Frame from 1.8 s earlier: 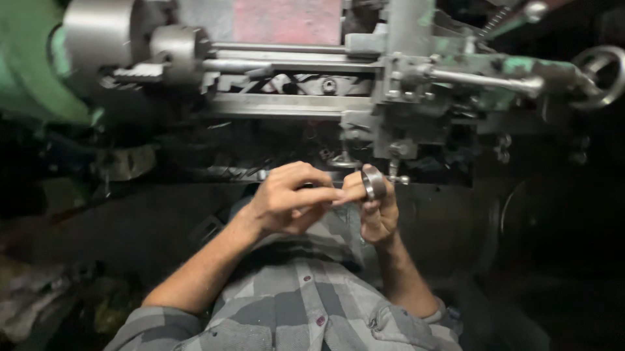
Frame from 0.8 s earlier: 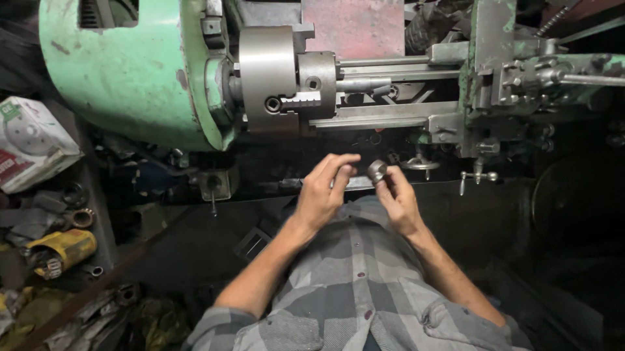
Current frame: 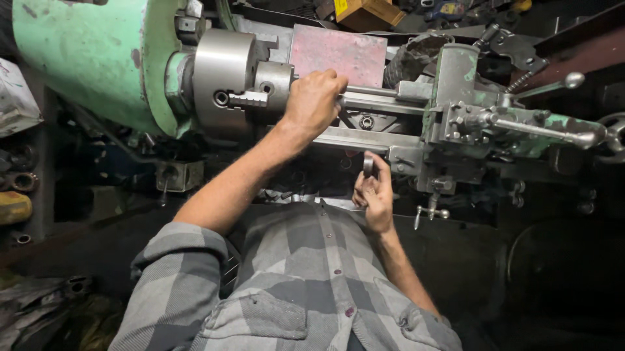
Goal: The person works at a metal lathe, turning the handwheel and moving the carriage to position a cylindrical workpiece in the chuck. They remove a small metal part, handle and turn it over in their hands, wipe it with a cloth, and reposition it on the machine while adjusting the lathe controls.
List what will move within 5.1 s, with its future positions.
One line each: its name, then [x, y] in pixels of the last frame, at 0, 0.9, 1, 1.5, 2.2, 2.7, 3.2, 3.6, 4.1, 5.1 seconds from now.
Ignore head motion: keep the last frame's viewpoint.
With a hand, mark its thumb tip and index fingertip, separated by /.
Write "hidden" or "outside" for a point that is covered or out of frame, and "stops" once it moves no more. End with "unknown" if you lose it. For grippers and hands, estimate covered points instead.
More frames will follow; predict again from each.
metal connecting rod with ring end: [369, 168] [349, 103] [349, 102] [348, 98] [349, 98] [351, 94] [346, 112] [345, 115] stops
left hand: [336, 100]/[337, 89] [336, 102]/[339, 93] [336, 102]/[339, 92] [344, 104]/[338, 97] [342, 101]/[340, 92] [340, 94]/[353, 63] [216, 166]/[195, 149] [194, 169]/[155, 153] [194, 168]/[150, 151] [197, 162]/[154, 152]
right hand: [370, 178]/[368, 155] [355, 109]/[348, 92] [355, 108]/[347, 92] [353, 105]/[350, 86] [343, 103]/[354, 80] [344, 98]/[355, 78] [354, 111]/[340, 124] [348, 117]/[339, 129] stops

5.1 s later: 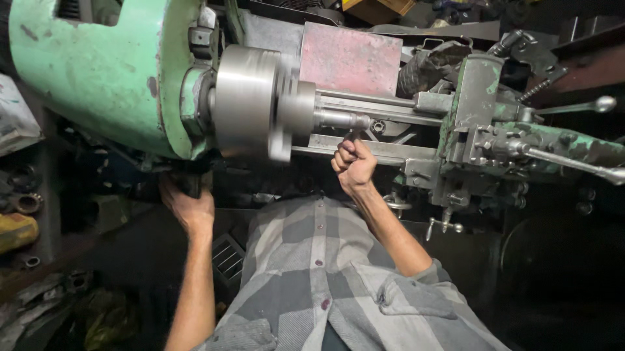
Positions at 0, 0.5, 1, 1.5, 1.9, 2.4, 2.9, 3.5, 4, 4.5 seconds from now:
metal connecting rod with ring end: [354, 135] [354, 135] [356, 134] [355, 136] [355, 134] [355, 134] [356, 132] [355, 134] [358, 133] [414, 146]
right hand: [357, 136]/[352, 150] [359, 132]/[353, 148] [357, 138]/[355, 147] [354, 136]/[354, 147] [354, 134]/[351, 146] [353, 131]/[353, 147] [353, 129]/[355, 146] [360, 127]/[356, 144] [362, 128]/[358, 140] [420, 145]/[403, 153]

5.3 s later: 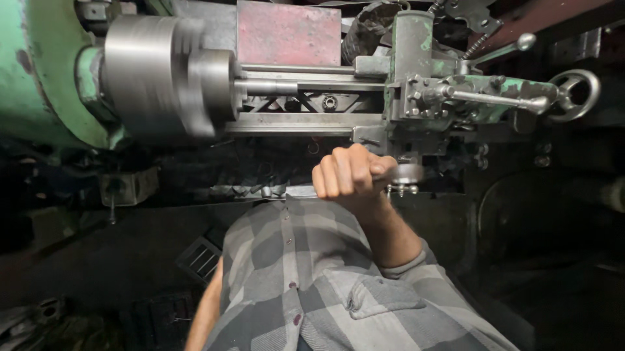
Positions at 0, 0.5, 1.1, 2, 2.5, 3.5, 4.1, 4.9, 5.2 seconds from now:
metal connecting rod with ring end: [393, 175] [384, 203] [376, 243] [369, 260] [356, 256] [304, 190] [344, 191] [292, 203] [293, 204]
dark grey cloth: hidden hidden hidden hidden hidden [530, 208] [374, 218] [304, 215] [281, 211]
left hand: [237, 246]/[255, 252] [243, 237]/[243, 228] [362, 246]/[373, 221] [356, 271]/[368, 226] [345, 271]/[383, 243] [313, 203]/[311, 170] [327, 189]/[351, 169] [286, 203]/[288, 164] [266, 228]/[274, 222]
right hand: [383, 172]/[370, 189] [374, 204]/[367, 214] [376, 234]/[356, 239] [349, 244]/[339, 243] [329, 239]/[320, 240] [561, 214]/[552, 219] [386, 233]/[409, 216] [309, 209]/[318, 170] [294, 223]/[287, 183]

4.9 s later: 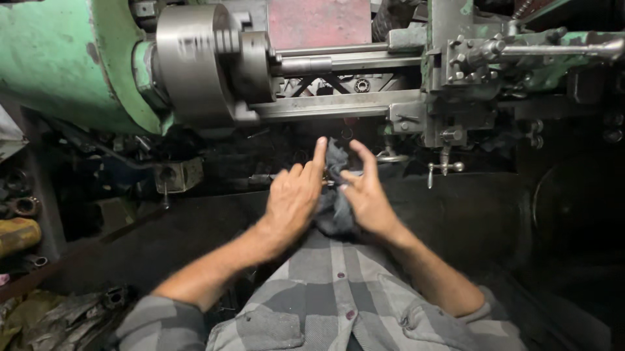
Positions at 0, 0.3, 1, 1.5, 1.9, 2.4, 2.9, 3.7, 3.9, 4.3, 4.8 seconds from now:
metal connecting rod with ring end: [323, 182] [324, 184] [305, 180] [285, 183] [323, 149] [348, 135] [353, 128] [331, 148] [336, 146] [332, 143] [349, 146]
dark grey cloth: [336, 195] [312, 192] [323, 180] hidden hidden hidden hidden hidden hidden hidden hidden
short shiny steel pin: [450, 136] [450, 136] [450, 136] [449, 134] [449, 133] [394, 134] [366, 127] [424, 127] [361, 145] [343, 143] [363, 151]
left hand: [316, 183]/[317, 142] [298, 211]/[306, 205] [305, 202]/[308, 203] [289, 188]/[301, 183] [332, 169]/[332, 129] [355, 158]/[355, 113] [360, 153]/[356, 105] [340, 156]/[340, 140] [344, 155]/[340, 135] [339, 153]/[334, 129] [346, 159]/[348, 127]
right hand: [340, 189]/[348, 148] [326, 201]/[317, 162] [319, 174]/[318, 151] [401, 136]/[404, 130] [439, 137]/[447, 125] [394, 143]/[407, 127] [361, 134]/[370, 111] [420, 134]/[427, 123] [362, 151]/[368, 137] [345, 150]/[350, 132] [388, 127]/[360, 130]

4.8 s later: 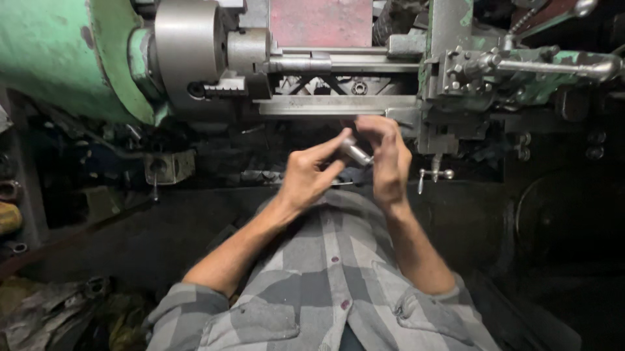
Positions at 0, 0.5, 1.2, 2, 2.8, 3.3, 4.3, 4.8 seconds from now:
metal connecting rod with ring end: [345, 149] [365, 166] [354, 208] [362, 177] [355, 173] [360, 179] [353, 171] [357, 187]
short shiny steel pin: [358, 155] [377, 169] [360, 208] [372, 178] [367, 180] [372, 181] [365, 172] [369, 179]
left hand: [340, 162]/[344, 130] [364, 184]/[367, 158] [354, 218]/[360, 223] [357, 187]/[356, 173] [350, 181]/[350, 172] [357, 182]/[357, 176] [348, 178]/[346, 171] [358, 193]/[355, 185]
right hand: [385, 134]/[356, 135] [401, 142]/[374, 159] [361, 199]/[358, 196] [381, 164]/[377, 169] [379, 156]/[371, 160] [386, 178]/[378, 171] [379, 154]/[373, 159] [396, 173]/[379, 175]

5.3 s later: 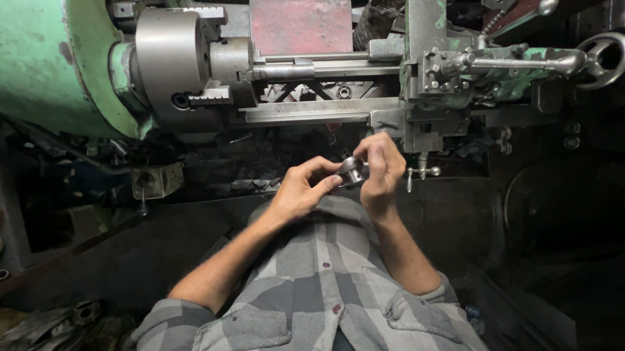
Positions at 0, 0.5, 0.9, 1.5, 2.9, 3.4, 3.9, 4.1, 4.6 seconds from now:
metal connecting rod with ring end: [346, 170] [348, 177] [355, 186] [342, 158] [353, 165] [355, 176] [343, 185] [332, 186] [317, 190]
short shiny steel pin: [353, 172] [355, 172] [358, 174] [353, 159] [359, 160] [362, 173] [352, 182] [339, 184] [324, 189]
left hand: [341, 181]/[343, 175] [341, 181]/[345, 174] [348, 190]/[352, 184] [339, 171]/[339, 157] [338, 176]/[346, 161] [328, 184]/[344, 172] [326, 188]/[339, 178] [322, 196]/[328, 185] [299, 201]/[316, 186]
right hand: [375, 151]/[362, 161] [380, 167]/[364, 166] [387, 161]/[368, 171] [387, 141]/[367, 150] [353, 180]/[350, 142] [348, 193]/[351, 159] [342, 197]/[350, 168] [338, 202]/[340, 177] [322, 206]/[328, 183]

